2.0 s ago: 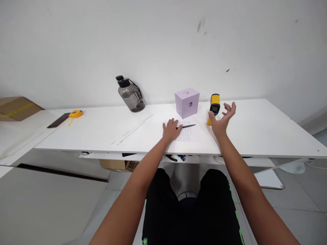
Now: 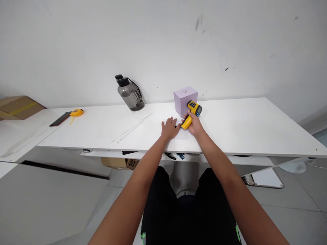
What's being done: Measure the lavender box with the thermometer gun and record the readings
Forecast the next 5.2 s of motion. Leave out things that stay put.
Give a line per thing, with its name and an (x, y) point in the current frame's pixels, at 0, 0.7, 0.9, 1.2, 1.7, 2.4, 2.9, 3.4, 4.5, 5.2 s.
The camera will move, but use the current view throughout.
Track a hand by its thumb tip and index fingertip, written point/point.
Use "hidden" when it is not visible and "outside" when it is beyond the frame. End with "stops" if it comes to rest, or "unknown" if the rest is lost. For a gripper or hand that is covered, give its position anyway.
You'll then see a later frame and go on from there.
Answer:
yellow and black thermometer gun: (192, 113) (193, 113) (193, 112) (193, 112) (193, 113) (193, 113) (193, 113) hidden hidden (210, 105)
right hand: (188, 104)/(189, 113) (184, 111)/(189, 111) stops

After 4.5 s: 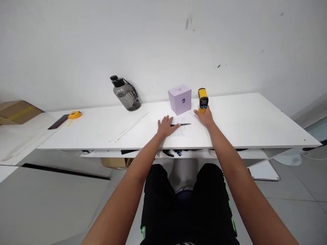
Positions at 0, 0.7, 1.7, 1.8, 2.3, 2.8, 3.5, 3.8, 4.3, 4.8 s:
black pen: (181, 125) (179, 120) (178, 117) (177, 117) (178, 116) (195, 126) (193, 119) stops
left hand: (179, 124)/(172, 118) (174, 122)/(175, 119) (171, 120)/(173, 120) (172, 120)/(174, 120) stops

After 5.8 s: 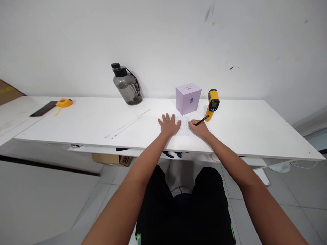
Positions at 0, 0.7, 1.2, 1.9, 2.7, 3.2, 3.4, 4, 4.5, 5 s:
yellow and black thermometer gun: (213, 104) (213, 104) (213, 104) (213, 104) (213, 104) (213, 104) (213, 104) (212, 103) (199, 108) (201, 106)
black pen: (201, 121) (201, 121) (201, 121) (201, 120) (190, 128) (183, 127) (183, 124) stops
right hand: (188, 123)/(195, 127) (187, 123)/(195, 127) (188, 122)/(195, 127) (188, 122)/(196, 127) (191, 122)/(189, 115) (192, 123)/(189, 120) (192, 120)/(189, 116) (203, 110)/(208, 106) (193, 114)/(197, 117) (194, 112)/(195, 114)

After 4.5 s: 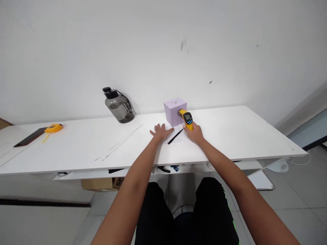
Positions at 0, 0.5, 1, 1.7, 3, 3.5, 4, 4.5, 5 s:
yellow and black thermometer gun: (188, 119) (189, 116) (187, 117) (186, 117) (187, 117) (187, 117) (188, 118) (195, 113) (197, 113)
left hand: (173, 127)/(163, 123) (178, 117)/(167, 110) (178, 116)/(168, 112) (179, 116)/(170, 112) (179, 116)/(169, 111) (178, 115)/(169, 111) (178, 115)/(169, 111) (180, 118)/(170, 110) (180, 118)/(170, 110)

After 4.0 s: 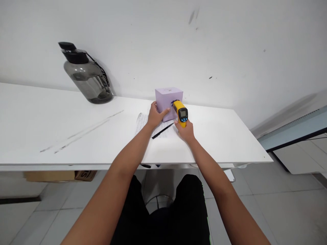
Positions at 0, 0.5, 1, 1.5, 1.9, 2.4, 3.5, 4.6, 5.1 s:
yellow and black thermometer gun: (182, 114) (190, 110) (193, 110) stops
black pen: (163, 131) (163, 131) (163, 131) (163, 131) (163, 131) (163, 131) (160, 134) (184, 131) (182, 127)
right hand: (173, 120)/(176, 121) (181, 115)/(186, 112) (181, 116)/(187, 117) (182, 118)/(185, 122) (182, 120)/(199, 113) (174, 130)/(171, 127) (172, 130)/(165, 131) (170, 123)/(168, 129) (167, 125)/(170, 132)

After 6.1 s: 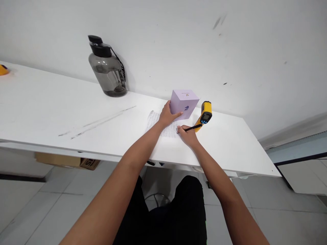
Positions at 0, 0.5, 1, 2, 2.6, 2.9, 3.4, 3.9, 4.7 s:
yellow and black thermometer gun: (205, 116) (205, 116) (205, 116) (205, 116) (205, 116) (205, 116) (205, 116) (205, 116) (197, 119)
black pen: (192, 128) (192, 128) (192, 128) (193, 128) (192, 127) (194, 130) (186, 133) (178, 132) (178, 132)
left hand: (183, 113)/(173, 100) (184, 113)/(173, 100) (183, 113)/(173, 100) (183, 113)/(173, 99) (183, 113)/(173, 99) (183, 113)/(172, 99) (183, 112)/(163, 95) (181, 111)/(166, 97) (182, 110)/(172, 102)
right hand: (178, 126)/(179, 133) (177, 126)/(178, 133) (178, 125)/(179, 133) (179, 125)/(180, 133) (177, 126)/(180, 134) (179, 122)/(180, 130) (181, 125)/(179, 123) (188, 125)/(183, 120) (184, 122)/(190, 122)

